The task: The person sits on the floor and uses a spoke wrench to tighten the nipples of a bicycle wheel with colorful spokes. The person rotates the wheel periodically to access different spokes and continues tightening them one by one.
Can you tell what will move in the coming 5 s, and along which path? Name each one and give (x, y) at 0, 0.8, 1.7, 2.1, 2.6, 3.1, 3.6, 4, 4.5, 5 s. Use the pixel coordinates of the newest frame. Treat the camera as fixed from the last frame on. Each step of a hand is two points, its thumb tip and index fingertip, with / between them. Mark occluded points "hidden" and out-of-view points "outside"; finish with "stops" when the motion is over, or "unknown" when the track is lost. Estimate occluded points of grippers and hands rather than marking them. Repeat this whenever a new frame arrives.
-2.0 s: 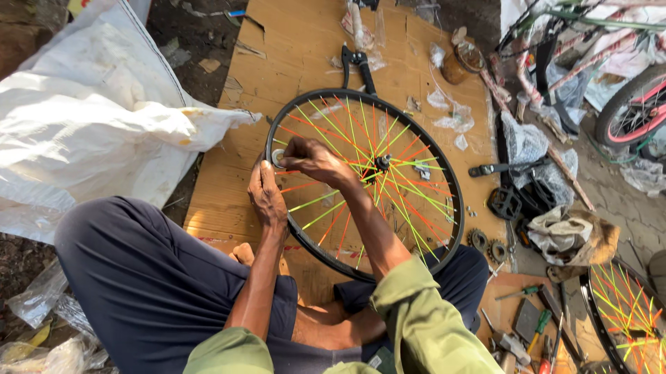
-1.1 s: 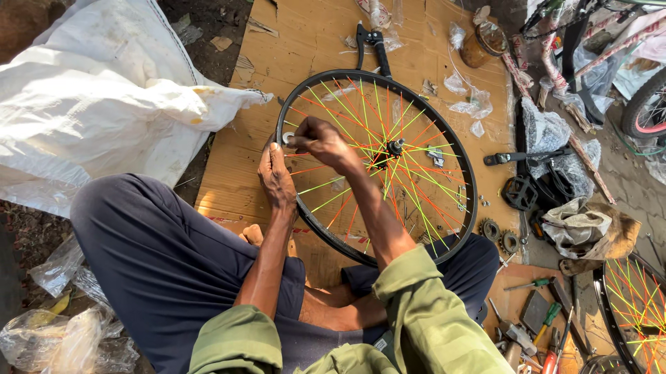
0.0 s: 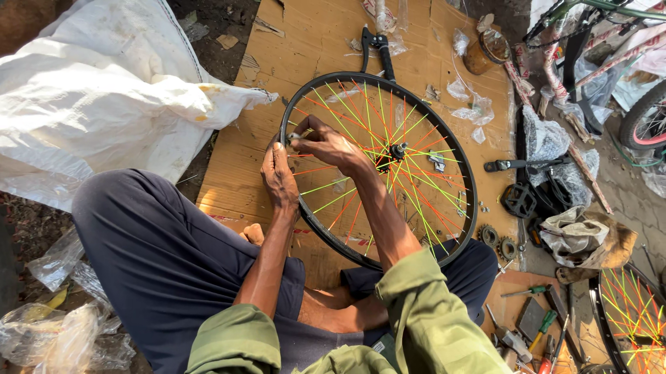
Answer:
right hand: (293, 145)/(299, 136) (294, 154)/(298, 152) (292, 148)/(300, 142) (299, 142)/(305, 140) (293, 146)/(305, 140) (294, 141)/(303, 145) (295, 142)/(291, 135) (292, 152)/(294, 147) stops

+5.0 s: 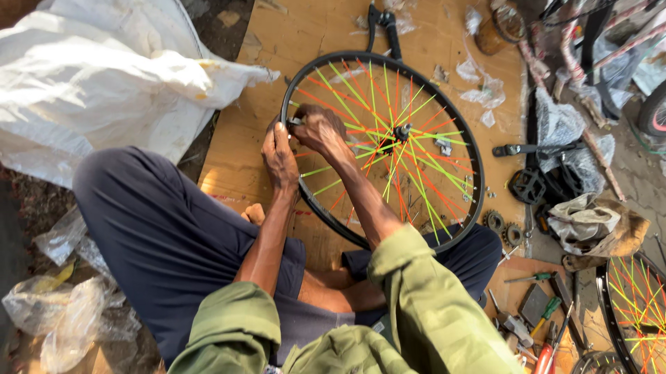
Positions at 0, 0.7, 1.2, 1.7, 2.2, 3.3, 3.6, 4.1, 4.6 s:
round metal spoke wrench: (295, 122) (300, 119) (302, 154) (295, 116) (294, 117) (294, 120) (293, 119) (294, 118) (293, 137)
left hand: (277, 125)/(289, 124) (269, 126)/(284, 127) (269, 128)/(284, 145) (282, 118)/(285, 109) (276, 120)/(285, 117) (274, 119)/(285, 118) (276, 120)/(285, 118) (270, 122)/(280, 138) (272, 124)/(278, 139)
right hand: (289, 127)/(297, 123) (298, 122)/(307, 116) (308, 163)/(294, 145) (290, 120)/(297, 114) (289, 121)/(293, 110) (293, 129)/(297, 128) (293, 122)/(299, 115) (294, 124)/(304, 119) (300, 146)/(296, 128)

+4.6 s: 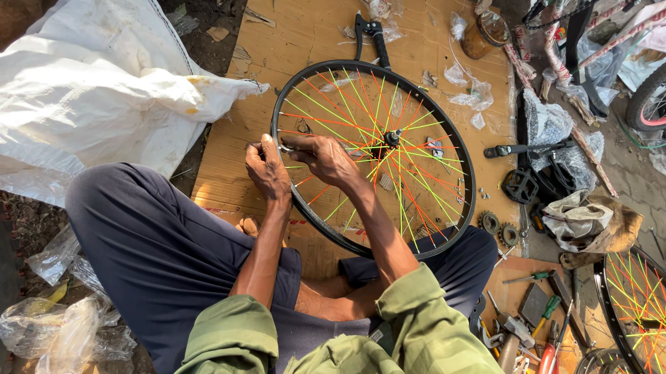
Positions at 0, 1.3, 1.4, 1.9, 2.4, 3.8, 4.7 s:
round metal spoke wrench: (286, 149) (287, 148) (290, 152) (288, 148) (289, 150) (286, 148) (288, 107)
left hand: (265, 136)/(272, 151) (264, 136)/(273, 150) (264, 134)/(270, 151) (264, 134)/(271, 151) (264, 136)/(272, 153) (265, 133)/(272, 148) (271, 130)/(278, 125)
right hand: (293, 157)/(288, 139) (286, 158)/(295, 144) (292, 158)/(295, 143) (287, 159)/(294, 140) (284, 157)/(290, 145) (283, 160)/(292, 151) (280, 109)/(294, 104)

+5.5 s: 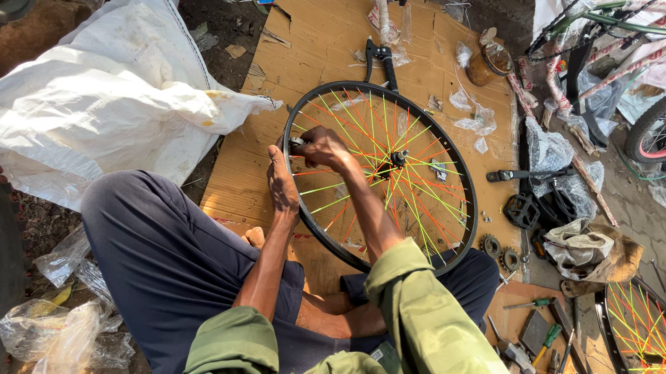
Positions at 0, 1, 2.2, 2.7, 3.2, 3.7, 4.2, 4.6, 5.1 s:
round metal spoke wrench: (298, 142) (298, 146) (298, 141) (297, 141) (297, 142) (298, 141) (293, 141) (295, 138) (296, 126)
left hand: (269, 148)/(288, 139) (268, 149)/(286, 140) (268, 145)/(295, 145) (266, 146)/(290, 142) (266, 150)/(288, 135) (268, 147)/(288, 136) (261, 145)/(283, 153) stops
right hand: (288, 148)/(297, 151) (293, 144)/(304, 140) (293, 146)/(298, 139) (295, 142)/(302, 139) (295, 152)/(302, 138) (291, 147)/(301, 136) (290, 143)/(302, 139) (292, 136)/(302, 138) (295, 130)/(299, 118)

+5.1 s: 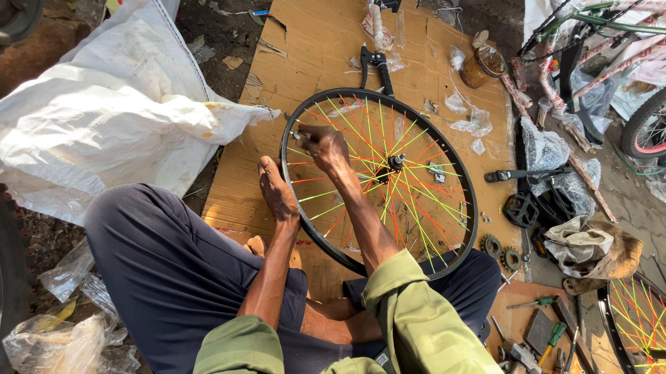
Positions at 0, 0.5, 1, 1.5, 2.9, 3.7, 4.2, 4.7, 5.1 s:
round metal spoke wrench: (298, 136) (296, 134) (298, 135) (299, 134) (303, 144) (296, 162) (297, 138) stops
left hand: (263, 160)/(284, 167) (263, 160)/(283, 165) (262, 159)/(283, 167) (262, 160)/(283, 168) (276, 155)/(283, 172) (273, 154)/(284, 174) (275, 150)/(286, 168) (266, 154)/(288, 154) (265, 153)/(289, 153)
right hand: (297, 140)/(300, 128) (295, 131)/(302, 133) (290, 141)/(297, 136) (286, 141)/(302, 139) (300, 152)/(305, 133) (294, 170)/(300, 158) (293, 137)/(302, 133) (292, 143)/(300, 137) (294, 143)/(303, 135)

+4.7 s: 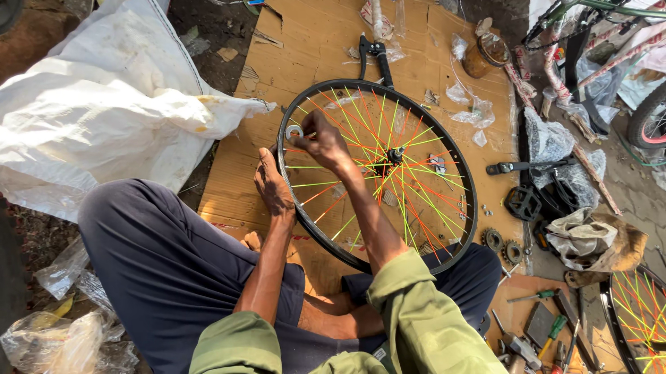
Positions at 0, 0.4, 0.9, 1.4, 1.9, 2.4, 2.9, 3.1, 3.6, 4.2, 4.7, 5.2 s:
round metal spoke wrench: (295, 133) (291, 131) (291, 135) (298, 152) (291, 149) stops
right hand: (288, 139)/(296, 132) (289, 138)/(299, 130) (291, 141)/(299, 134) (300, 157)/(299, 148) (289, 158)/(296, 149) (287, 155)/(294, 148) (290, 159)/(296, 150) (288, 160)/(295, 157) (291, 158)/(295, 146) (289, 158)/(298, 149) (289, 161)/(294, 149) (290, 159)/(301, 153)

